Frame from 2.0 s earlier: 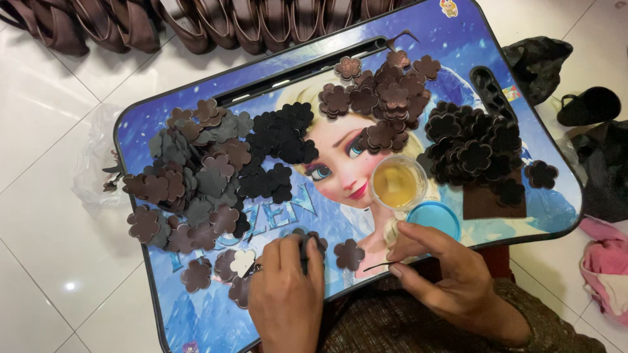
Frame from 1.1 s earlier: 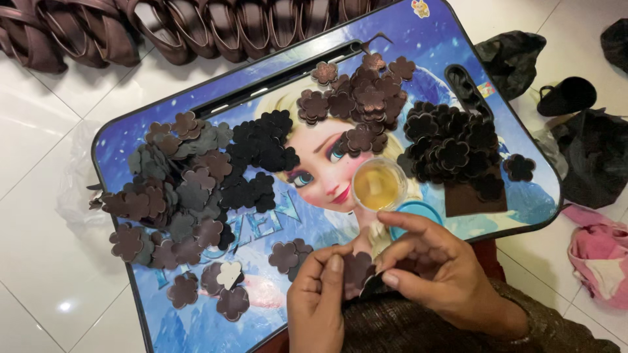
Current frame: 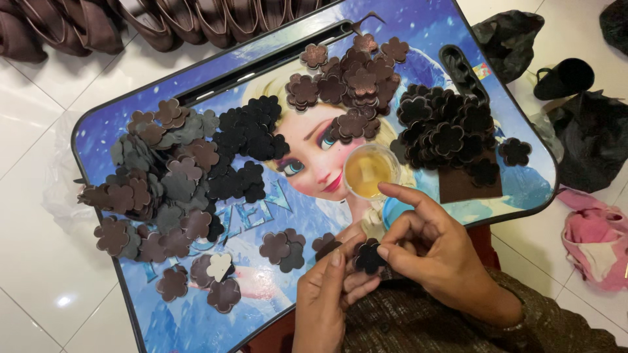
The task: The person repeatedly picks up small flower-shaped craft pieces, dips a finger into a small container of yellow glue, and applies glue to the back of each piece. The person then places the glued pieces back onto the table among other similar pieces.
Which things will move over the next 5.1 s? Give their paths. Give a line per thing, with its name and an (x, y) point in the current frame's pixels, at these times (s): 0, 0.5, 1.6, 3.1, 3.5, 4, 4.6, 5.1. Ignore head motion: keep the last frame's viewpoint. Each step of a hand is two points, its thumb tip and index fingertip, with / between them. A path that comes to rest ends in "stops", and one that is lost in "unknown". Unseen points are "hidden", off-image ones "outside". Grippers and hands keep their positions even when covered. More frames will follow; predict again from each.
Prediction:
black flower cutout with white back: (370, 257) (365, 257) (364, 258) (371, 257) (369, 257) (377, 256) (396, 254) (460, 127)
brown leather flower cutout: (361, 254) (363, 254) (364, 260) (371, 259) (369, 259) (377, 258) (396, 255) (460, 129)
left hand: (334, 253)/(360, 239) (360, 264)/(362, 244) (368, 270)/(344, 234) (362, 264)/(342, 232) (369, 263)/(343, 225) (380, 258)/(349, 216) (392, 265)/(361, 220) (321, 266)/(300, 239)
right hand: (386, 253)/(384, 190) (379, 255)/(377, 192) (383, 259)/(380, 202) (387, 257)/(389, 192) (391, 256)/(389, 191) (384, 259)/(386, 192) (398, 263)/(401, 200) (456, 141)/(505, 60)

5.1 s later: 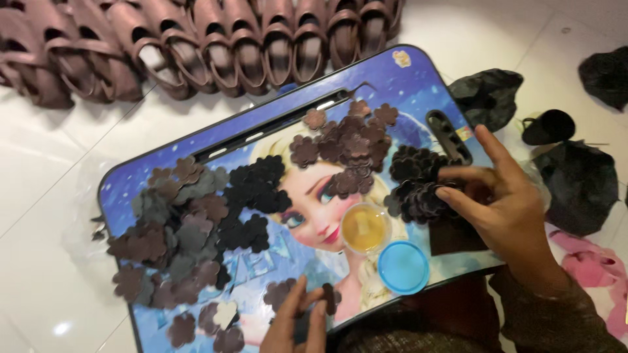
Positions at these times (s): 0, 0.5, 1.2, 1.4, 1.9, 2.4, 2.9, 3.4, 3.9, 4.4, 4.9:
black flower cutout with white back: hidden hidden hidden hidden (260, 220) (264, 241) (311, 255) (321, 256) (341, 266) stops
left hand: (320, 308)/(300, 281) (242, 253)/(237, 233) (246, 281)/(240, 271) (258, 260)/(249, 247) (269, 229)/(262, 224) (257, 236)/(252, 230) (299, 257)/(289, 235) (307, 261)/(291, 235) (327, 271)/(300, 237) (332, 273)/(300, 235) (330, 271)/(294, 231)
right hand: (444, 195)/(483, 127) (442, 192)/(490, 131) (398, 256)/(397, 229) (390, 253)/(388, 223) (363, 270)/(365, 226) (356, 256)/(351, 193) (347, 268)/(353, 216) (355, 286)/(371, 242) (380, 284)/(351, 272) (367, 277)/(345, 267) (365, 283)/(347, 270)

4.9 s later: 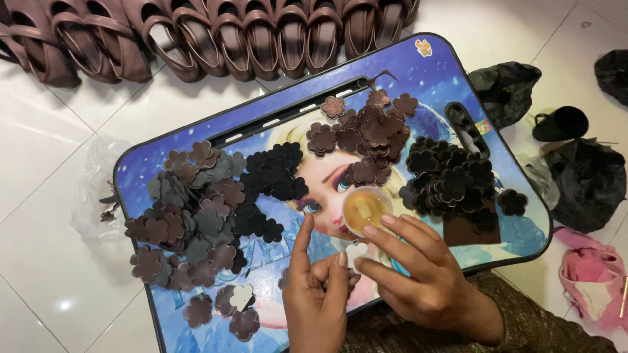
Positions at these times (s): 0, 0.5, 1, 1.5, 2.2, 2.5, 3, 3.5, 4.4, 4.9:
black flower cutout with white back: (356, 256) (360, 276) (376, 246) (358, 262) (369, 261) (357, 272) (338, 293) (335, 277) (347, 278) (347, 280)
brown leather flower cutout: hidden hidden hidden (301, 277) (307, 263) (306, 275) (310, 269) (301, 278) (345, 276) (345, 278)
grey-brown flower cutout: hidden hidden (310, 281) (310, 281) (310, 281) (310, 281) (318, 279) (318, 257) stops
left hand: (342, 259)/(306, 219) (346, 270)/(321, 228) (293, 278)/(284, 256) (307, 288)/(288, 265) (297, 274)/(294, 269) (297, 277)/(295, 273) (307, 279)/(305, 275) (291, 277)/(287, 268) (315, 269)/(318, 236) (317, 269)/(314, 236)
right hand: (378, 272)/(361, 259) (374, 274)/(390, 232) (393, 252)/(411, 192) (375, 265)/(382, 210) (388, 266)/(393, 200) (375, 273)/(376, 209) (351, 288)/(339, 220) (353, 276)/(347, 212) (364, 277)/(357, 205) (364, 279)/(355, 208)

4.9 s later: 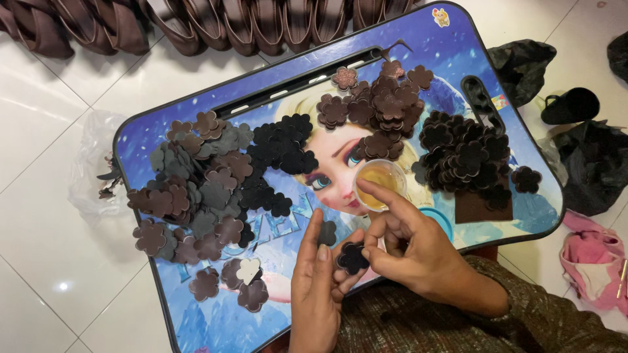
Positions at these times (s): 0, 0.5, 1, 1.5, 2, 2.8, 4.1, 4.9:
black flower cutout with white back: (352, 258) (350, 254) (350, 253) (357, 252) (358, 252) (360, 255) (484, 160) hidden
brown leather flower cutout: (350, 256) (349, 252) (350, 251) (357, 254) (358, 254) (360, 257) (483, 162) hidden
left hand: (322, 246)/(318, 214) (345, 253)/(312, 215) (344, 252)/(307, 214) (352, 261)/(292, 220) (347, 257)/(293, 218) (354, 258)/(299, 218) (281, 225)/(260, 204) (276, 219)/(265, 207)
right hand: (370, 256)/(362, 184) (366, 258)/(362, 187) (363, 258)/(361, 189) (367, 266)/(367, 188) (366, 254)/(364, 186) (371, 261)/(369, 188) (475, 166)/(532, 98) (370, 233)/(377, 187)

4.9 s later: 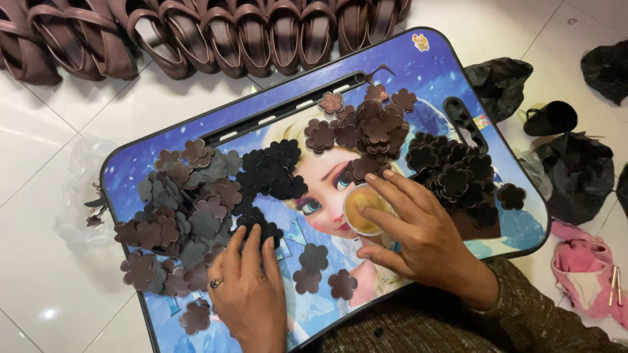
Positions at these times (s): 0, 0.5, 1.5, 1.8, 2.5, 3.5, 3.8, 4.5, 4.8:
black flower cutout with white back: (267, 233) (281, 251) (298, 246) (314, 257) (346, 264) (348, 262) (348, 266) (368, 264) (371, 258)
left hand: (266, 242)/(254, 230) (273, 253)/(273, 238) (297, 266)/(294, 250) (312, 265)/(301, 241) (331, 274)/(306, 235) (331, 273)/(300, 235) (331, 274)/(300, 239) (304, 269)/(299, 259) (325, 262)/(314, 252)
right hand: (360, 254)/(366, 207) (359, 259)/(365, 206) (372, 276)/(382, 226) (371, 281)/(383, 232) (374, 274)/(351, 263) (370, 281)/(350, 270) (381, 255)/(367, 244) (386, 266)/(397, 218) (389, 262)/(404, 203)

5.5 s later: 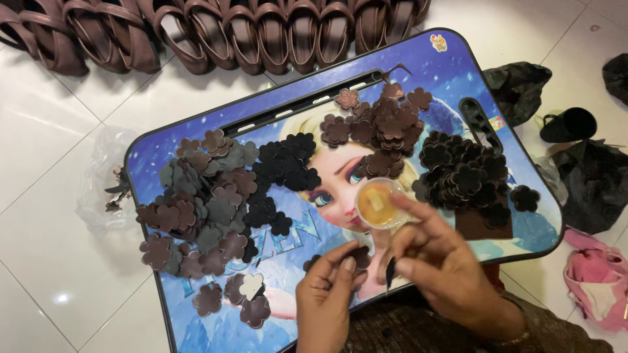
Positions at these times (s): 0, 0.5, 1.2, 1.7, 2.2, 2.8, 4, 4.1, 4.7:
grey-brown flower cutout: (357, 258) (357, 265) (363, 269) stops
black flower cutout with white back: (391, 272) (372, 271) (364, 270) (365, 268) (363, 270) (369, 269) stops
left hand: (350, 264)/(358, 245) (337, 264)/(360, 248) (334, 263)/(365, 251) (354, 270)/(368, 251) (362, 277)/(353, 241) (365, 280)/(339, 239) (361, 276)/(326, 232) stops
right hand: (404, 271)/(395, 204) (389, 268)/(393, 189) (378, 270)/(388, 188) (374, 270)/(385, 190) (391, 264)/(398, 187) (379, 268)/(379, 198) (378, 264)/(383, 192) (379, 263)/(383, 193) (378, 271)/(381, 199)

